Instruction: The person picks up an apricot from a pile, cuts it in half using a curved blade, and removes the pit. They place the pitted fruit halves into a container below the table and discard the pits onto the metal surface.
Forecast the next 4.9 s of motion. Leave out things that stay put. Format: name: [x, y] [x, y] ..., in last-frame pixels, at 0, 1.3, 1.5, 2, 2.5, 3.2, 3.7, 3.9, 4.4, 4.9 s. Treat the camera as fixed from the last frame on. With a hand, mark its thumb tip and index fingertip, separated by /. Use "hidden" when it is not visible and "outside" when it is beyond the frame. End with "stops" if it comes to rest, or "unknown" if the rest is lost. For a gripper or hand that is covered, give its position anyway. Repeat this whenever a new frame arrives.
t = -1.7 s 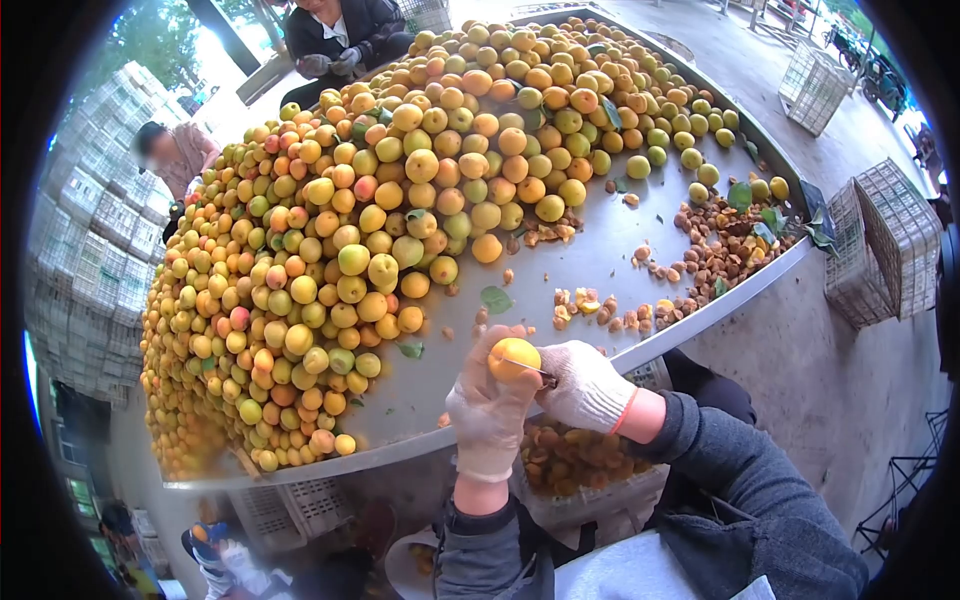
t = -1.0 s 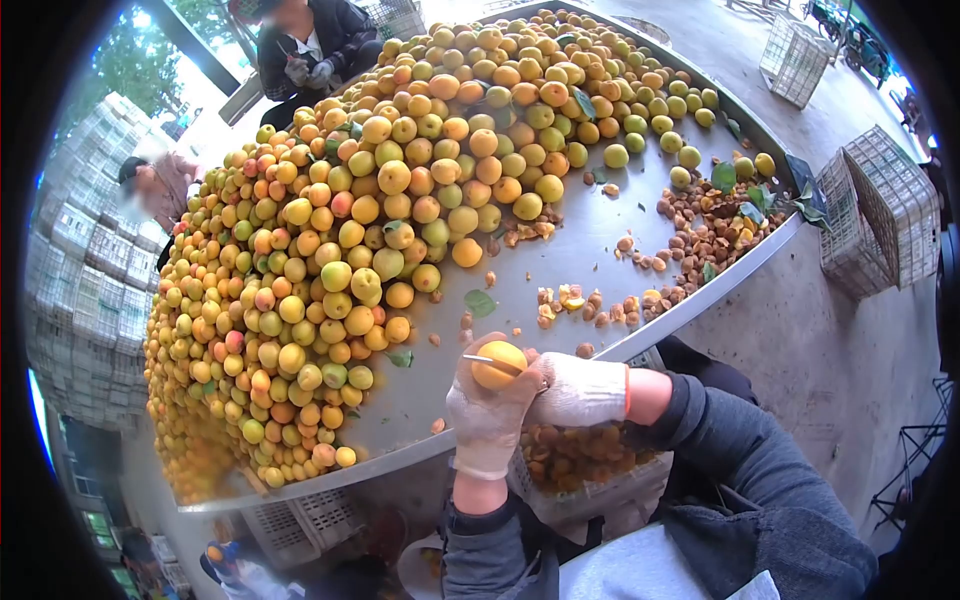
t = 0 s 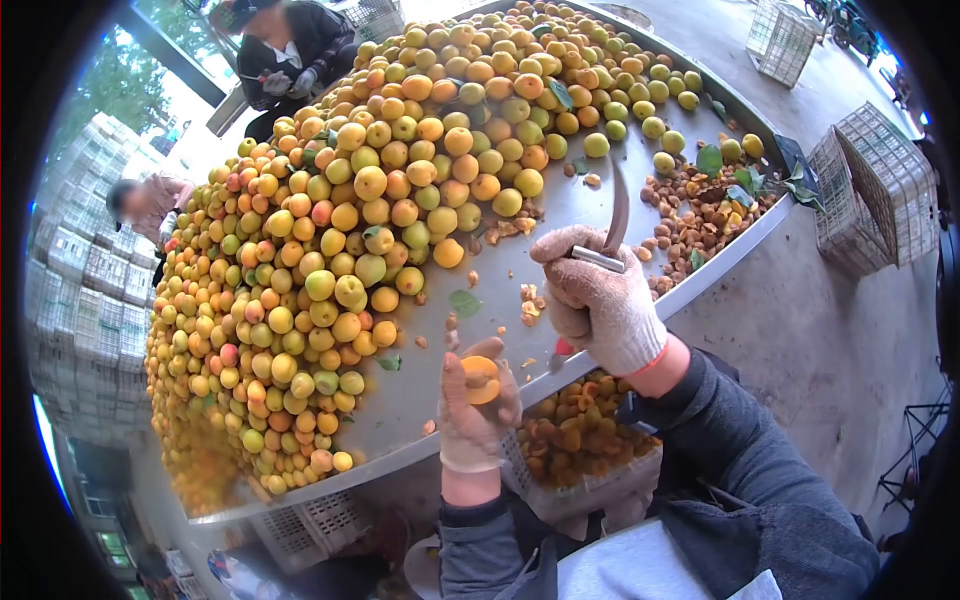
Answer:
curved knife with red handle: [607, 258] [544, 282] [535, 286] [519, 290] [498, 359] [486, 365] [493, 371] [492, 370] [500, 373] [478, 367]
orange apricot: [478, 379] [467, 374] [528, 423] hidden hidden hidden hidden hidden hidden hidden
yellow-orange apricot: [382, 333] [382, 333] [382, 333] [391, 326] [433, 350] [453, 356] [470, 365] [464, 362] [469, 362] [472, 368]
left hand: [435, 359]/[491, 339] [436, 356]/[476, 346] [504, 403]/[495, 374] [396, 330]/[381, 318] [417, 367]/[431, 328] [463, 364]/[438, 334] [498, 375]/[456, 340] [484, 374]/[460, 337] [493, 375]/[465, 333] [507, 372]/[470, 334]
right hand: [544, 279]/[531, 263] [490, 357]/[496, 334] [505, 302]/[506, 265] [500, 299]/[497, 277] [497, 373]/[481, 361] [485, 386]/[469, 372] [487, 387]/[475, 375] [478, 385]/[463, 368] [484, 387]/[470, 368] [479, 404]/[471, 398]

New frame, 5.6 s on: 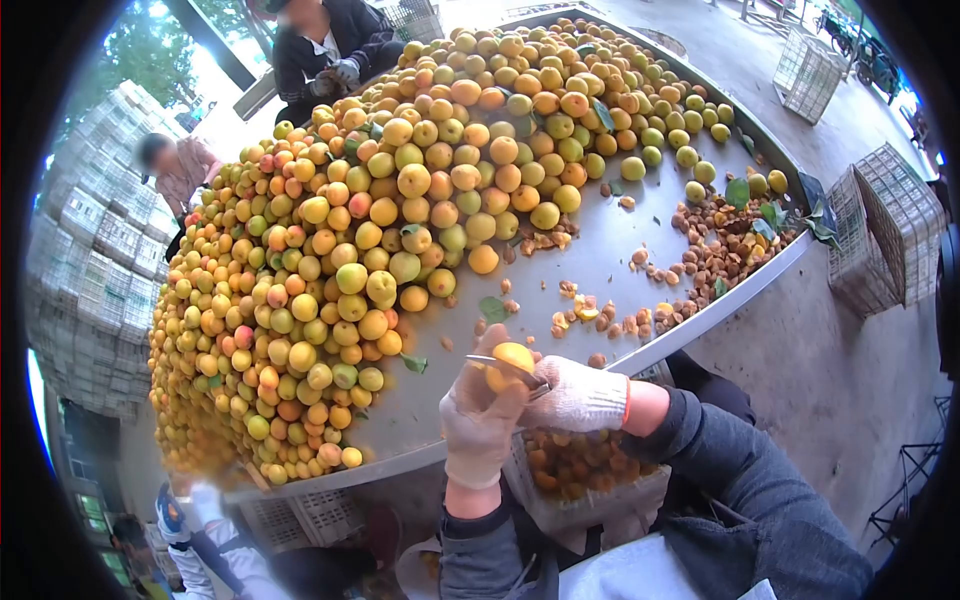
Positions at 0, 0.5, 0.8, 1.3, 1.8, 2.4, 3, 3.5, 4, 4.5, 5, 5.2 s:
curved knife with red handle: [525, 378] [578, 314] [625, 288] [669, 291] [627, 269] [613, 287] [659, 264] [655, 256] [571, 317] [533, 367] [525, 377] [535, 377]
yellow-orange apricot: [509, 366] [483, 360] [494, 374] [551, 372] [554, 375] [542, 373] hidden hidden hidden hidden hidden hidden
yellow apricot: [390, 343] [390, 343] [390, 343] [390, 343] [390, 343] [390, 343] [390, 343] [395, 337] [479, 344] [498, 349] [502, 364] [510, 367]
left hand: [527, 385]/[494, 333] [490, 362]/[484, 328] [462, 357]/[499, 335] [528, 349]/[557, 359] [540, 348]/[561, 368] [520, 343]/[553, 358] [519, 375]/[511, 364] [403, 338]/[384, 353] [479, 367]/[459, 327] [496, 361]/[491, 327] [508, 373]/[499, 343] [535, 376]/[501, 348]
right hand: [514, 409]/[501, 405] [544, 352]/[530, 343] [577, 314]/[565, 303] [609, 289]/[603, 269] [586, 268]/[582, 251] [588, 262]/[584, 250] [629, 249]/[621, 235] [620, 251]/[610, 238] [555, 345]/[542, 338] [540, 380]/[514, 357] [519, 389]/[503, 374] [525, 392]/[510, 379]

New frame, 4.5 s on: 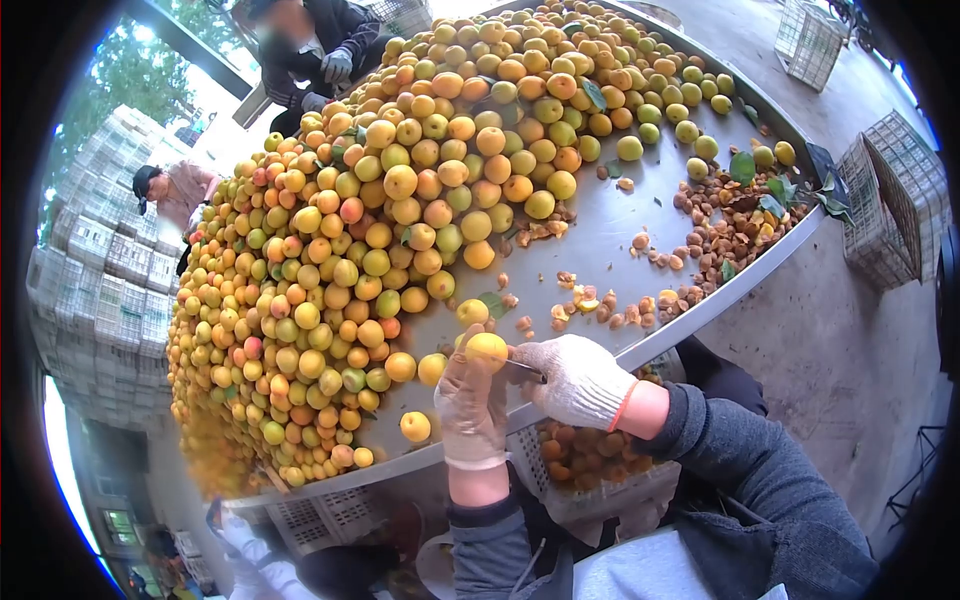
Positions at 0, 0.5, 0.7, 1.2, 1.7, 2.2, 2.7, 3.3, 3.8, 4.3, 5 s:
curved knife with red handle: [525, 367] [517, 377] [528, 377] [539, 378] [540, 376] [540, 379] stops
yellow apricot: [485, 352] [488, 369] [497, 371] [507, 370] [507, 362] [508, 371] [498, 369] [504, 373] [510, 368] [516, 365] [493, 370]
left hand: [482, 366]/[480, 329] [492, 379]/[488, 346] [522, 380]/[491, 350] [529, 379]/[495, 345] [533, 374]/[504, 332] [528, 378]/[500, 335] [502, 363]/[500, 342] [543, 380]/[502, 348] [494, 373]/[518, 340] [515, 376]/[504, 334] [462, 374]/[495, 344]
right hand: [532, 380]/[506, 357] [511, 390]/[495, 376] [518, 393]/[503, 379] [525, 390]/[510, 370] [531, 384]/[516, 366] [529, 392]/[520, 374] [523, 393]/[521, 383] [534, 422]/[528, 417] [531, 395]/[511, 376] [540, 400]/[530, 398] [539, 405]/[529, 402]

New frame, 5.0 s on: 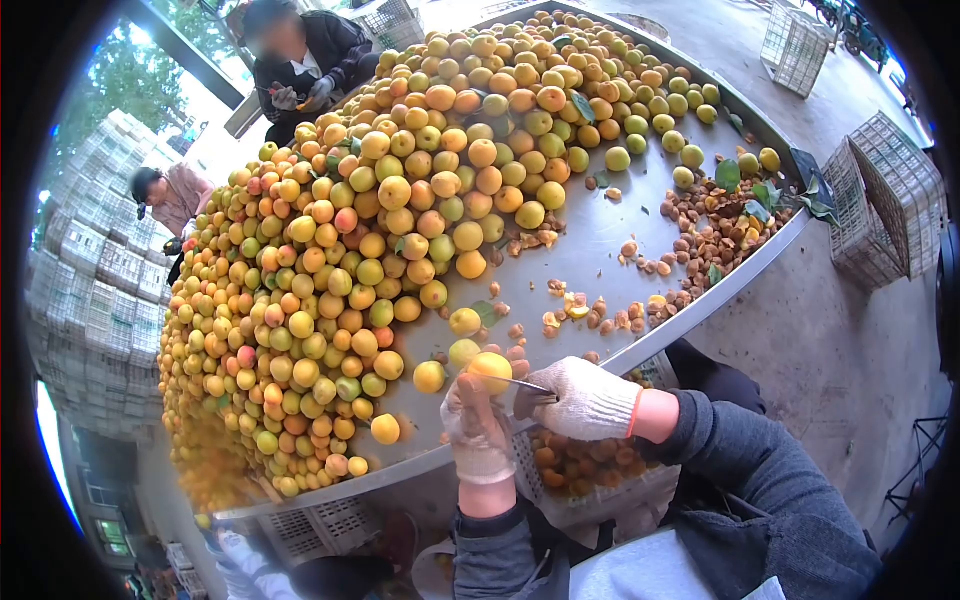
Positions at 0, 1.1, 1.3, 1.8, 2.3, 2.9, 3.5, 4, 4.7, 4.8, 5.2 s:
yellow apricot: [489, 374] [499, 370] [510, 368] [492, 365] [480, 367] [482, 364] [505, 364] stops
left hand: [459, 377]/[490, 349] [522, 384]/[478, 343] [514, 383]/[491, 344] [471, 377]/[493, 345] [451, 375]/[483, 352] [463, 371]/[487, 354] [527, 374]/[488, 344] [513, 368]/[507, 340] [519, 374]/[519, 357] [528, 374]/[511, 355] [529, 374]/[509, 349]
right hand: [534, 408]/[524, 406] [548, 389]/[537, 388] [542, 393]/[526, 388] [525, 394]/[508, 376] [521, 398]/[504, 385] [518, 393]/[507, 385] [538, 385]/[532, 380] [534, 386]/[526, 377] [530, 393]/[527, 390] [528, 395]/[524, 392] [528, 397]/[515, 382]

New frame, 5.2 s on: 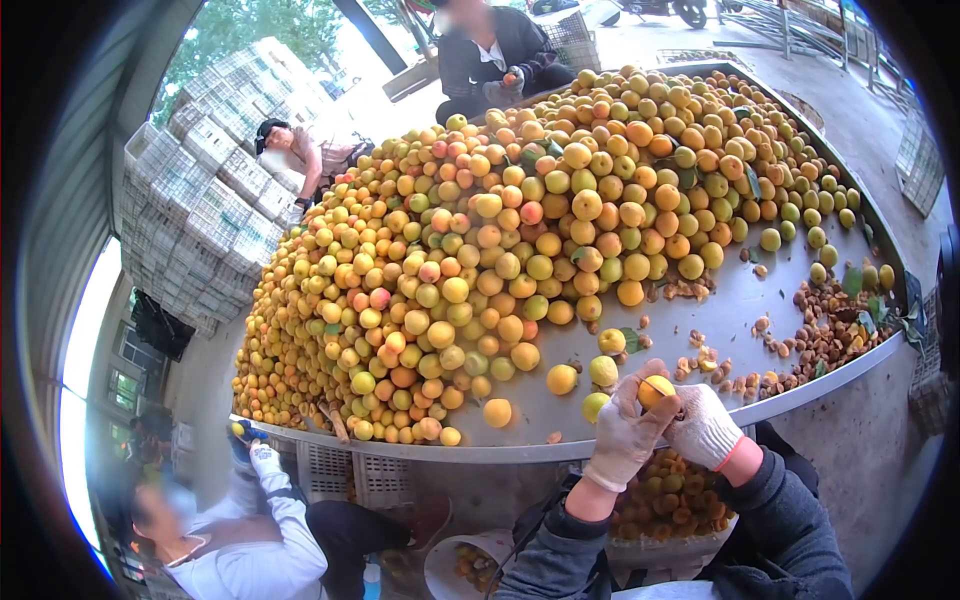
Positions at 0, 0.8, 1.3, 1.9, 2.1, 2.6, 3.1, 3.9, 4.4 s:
curved knife with red handle: [674, 405] [669, 407] [666, 404] [676, 403] [671, 402] [662, 408] [657, 386] [644, 393] [647, 392]
left hand: [679, 398]/[661, 375] [678, 396]/[664, 374] [677, 397]/[657, 361] [687, 403]/[660, 362] [685, 399]/[651, 360] [681, 417]/[656, 384] [681, 401]/[655, 359] [667, 397]/[645, 363] [665, 393]/[641, 363]
right hand: [656, 422]/[649, 405] [658, 412]/[649, 397] [658, 412]/[653, 399] [652, 420]/[647, 405] [647, 418]/[643, 406] [643, 446]/[636, 447] [647, 427]/[645, 425] [632, 432]/[628, 426] [633, 431]/[630, 421]

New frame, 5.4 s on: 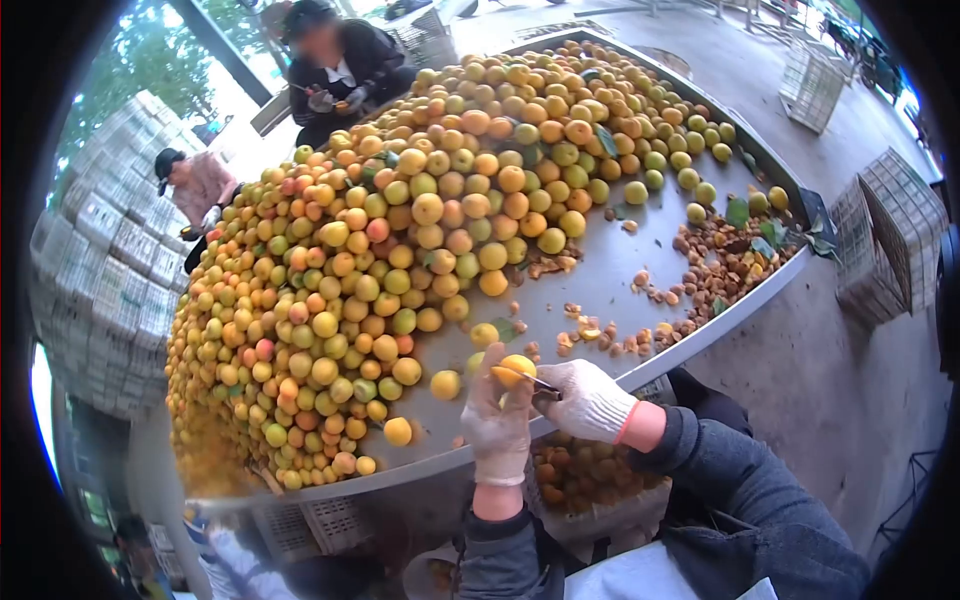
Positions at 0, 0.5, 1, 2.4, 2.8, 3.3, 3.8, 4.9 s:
curved knife with red handle: [540, 385] [543, 389] [542, 391] [548, 392] [546, 373] [532, 391] [575, 338] [542, 383]
yellow apricot: [516, 372] [496, 369] [504, 373] [530, 376] [523, 376] [522, 381] [542, 376] hidden
left hand: [533, 379]/[505, 349] [478, 380]/[490, 351] [516, 380]/[485, 352] [552, 384]/[520, 351] [556, 376]/[513, 356] [540, 389]/[520, 360] [558, 381]/[538, 346] [506, 374]/[516, 361]
right hand: [537, 398]/[529, 383] [532, 410]/[518, 402] [544, 407]/[530, 398] [550, 407]/[537, 399] [539, 406]/[526, 403] [525, 439]/[526, 443] [551, 357]/[547, 349] [529, 399]/[528, 363]

